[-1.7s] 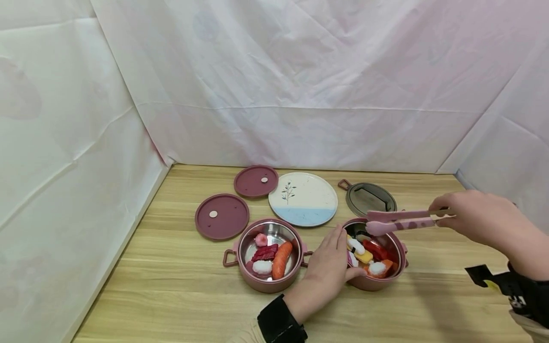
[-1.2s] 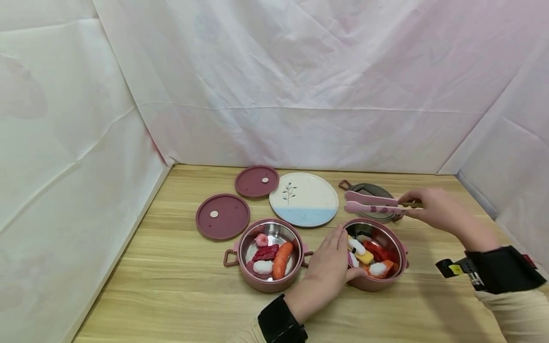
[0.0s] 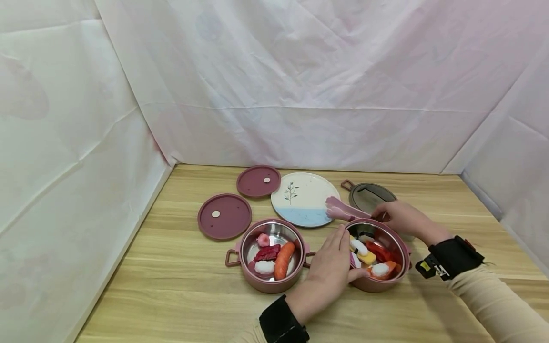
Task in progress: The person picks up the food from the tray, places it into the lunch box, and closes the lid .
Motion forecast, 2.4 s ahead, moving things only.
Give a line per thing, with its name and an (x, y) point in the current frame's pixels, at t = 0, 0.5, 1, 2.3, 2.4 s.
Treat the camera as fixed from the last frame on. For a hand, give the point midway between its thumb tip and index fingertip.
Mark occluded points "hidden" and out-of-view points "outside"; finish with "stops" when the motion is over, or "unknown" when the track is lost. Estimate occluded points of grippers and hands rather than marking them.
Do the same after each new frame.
left hand: (360, 252) (360, 252) (360, 252) (362, 240) (354, 228)
right hand: (375, 225) (380, 221) (386, 219) (380, 256) (380, 256)

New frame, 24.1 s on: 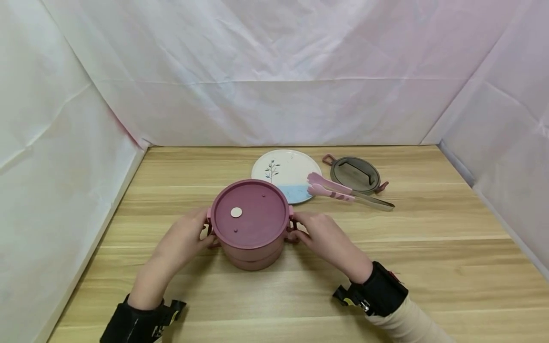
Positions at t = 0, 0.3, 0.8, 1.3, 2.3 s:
left hand: (216, 227) (216, 227) (217, 230) (215, 231) (216, 204)
right hand: (291, 227) (288, 227) (286, 229) (284, 228) (320, 188)

